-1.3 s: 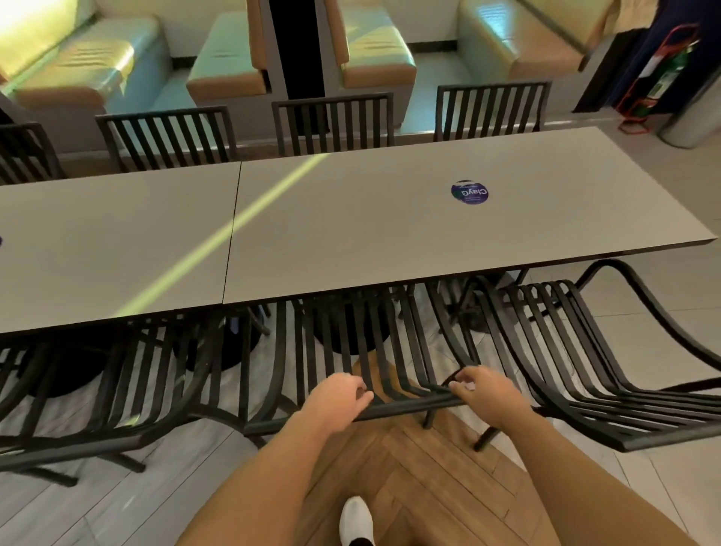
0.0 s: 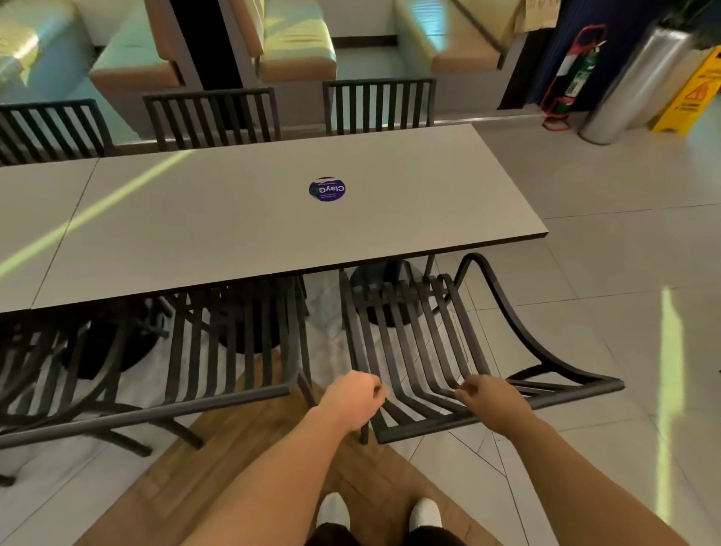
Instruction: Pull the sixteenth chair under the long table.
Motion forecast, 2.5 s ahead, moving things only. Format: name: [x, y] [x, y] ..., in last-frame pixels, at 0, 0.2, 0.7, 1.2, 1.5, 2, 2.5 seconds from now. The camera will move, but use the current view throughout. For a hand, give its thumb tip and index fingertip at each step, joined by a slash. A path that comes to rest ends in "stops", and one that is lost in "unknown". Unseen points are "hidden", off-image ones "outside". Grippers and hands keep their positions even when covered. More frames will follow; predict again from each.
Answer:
black slatted metal armchair: [439, 355] [439, 355] [441, 353] [436, 350] [429, 330] [429, 321] [433, 323]
left hand: [385, 386]/[382, 393] [405, 385]/[401, 393] [474, 428]/[456, 406] [436, 411]/[438, 399] [425, 382]/[427, 373] [423, 363]/[425, 354] [467, 339]/[449, 340]
right hand: [456, 392]/[461, 392] [472, 393]/[478, 393] [528, 416]/[520, 402] [527, 389]/[508, 377] [516, 360]/[497, 350] [511, 343]/[492, 335] [522, 353]/[510, 338]

